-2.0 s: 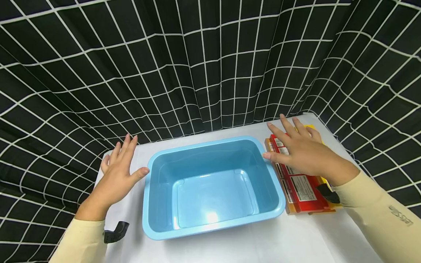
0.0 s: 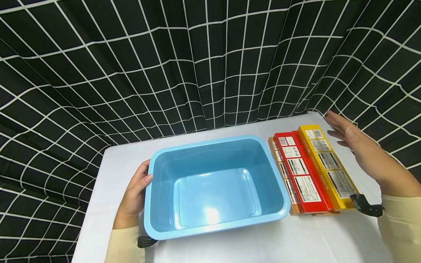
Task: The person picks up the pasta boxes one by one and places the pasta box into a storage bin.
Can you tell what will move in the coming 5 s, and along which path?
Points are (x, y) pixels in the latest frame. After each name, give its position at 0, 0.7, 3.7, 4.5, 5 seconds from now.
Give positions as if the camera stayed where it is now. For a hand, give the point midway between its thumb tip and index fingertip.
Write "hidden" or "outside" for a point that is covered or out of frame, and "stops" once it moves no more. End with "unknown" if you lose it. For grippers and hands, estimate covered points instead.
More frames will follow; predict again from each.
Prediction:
right hand: (336, 120) (361, 121) (338, 159) stops

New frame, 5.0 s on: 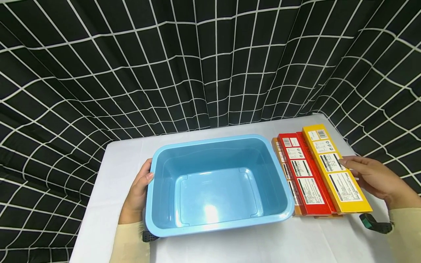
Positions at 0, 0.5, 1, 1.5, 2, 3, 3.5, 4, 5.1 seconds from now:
yellow pasta box: (335, 167) (337, 166) (338, 164) (337, 161) (337, 161) (331, 153) (327, 154) (323, 154) (312, 151)
right hand: (343, 163) (344, 161) (344, 159) (345, 157) (345, 156) (341, 150) (337, 148) (331, 148) (323, 145)

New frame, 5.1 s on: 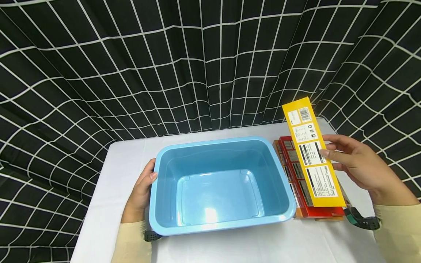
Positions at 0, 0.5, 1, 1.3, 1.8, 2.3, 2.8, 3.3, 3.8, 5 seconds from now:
yellow pasta box: (313, 153) (310, 152) (308, 152) (307, 153) (306, 153) (302, 153) (297, 149) (291, 146) (287, 144) (280, 139)
right hand: (324, 147) (321, 145) (319, 146) (320, 146) (317, 147) (314, 147) (309, 143) (304, 140) (301, 137) (294, 133)

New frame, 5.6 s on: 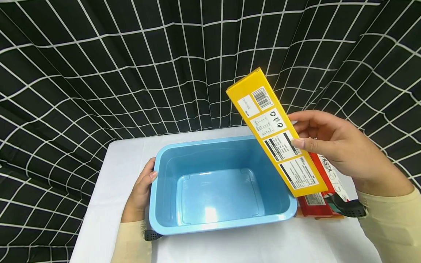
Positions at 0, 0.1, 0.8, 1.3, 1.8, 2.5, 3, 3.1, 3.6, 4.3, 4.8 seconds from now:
yellow pasta box: (278, 136) (276, 136) (264, 137) (254, 143) (244, 151) (234, 165) (231, 168) (230, 168) (225, 175) (221, 186) (216, 193)
right hand: (293, 128) (293, 128) (281, 130) (268, 136) (256, 145) (243, 157) (240, 159) (239, 160) (231, 166) (223, 177) (218, 185)

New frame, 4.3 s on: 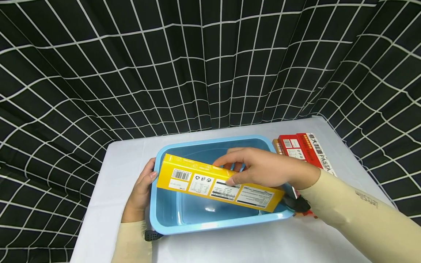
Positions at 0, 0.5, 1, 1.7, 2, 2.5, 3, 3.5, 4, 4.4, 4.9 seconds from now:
yellow pasta box: (221, 185) (216, 192) (216, 200) (219, 203) (219, 204) (220, 204) (220, 205) (220, 205) (220, 207) (218, 192) (218, 192)
right hand: (223, 176) (218, 185) (217, 193) (217, 197) (217, 198) (218, 198) (219, 199) (219, 200) (219, 199) (216, 195) (214, 191)

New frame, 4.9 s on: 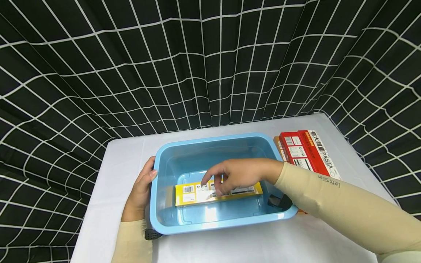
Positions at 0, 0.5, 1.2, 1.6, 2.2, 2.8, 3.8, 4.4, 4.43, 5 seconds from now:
right hand: (215, 191) (212, 183) (212, 172) (213, 168) (216, 161) (225, 154) (249, 146) (264, 141) (265, 141) (278, 140)

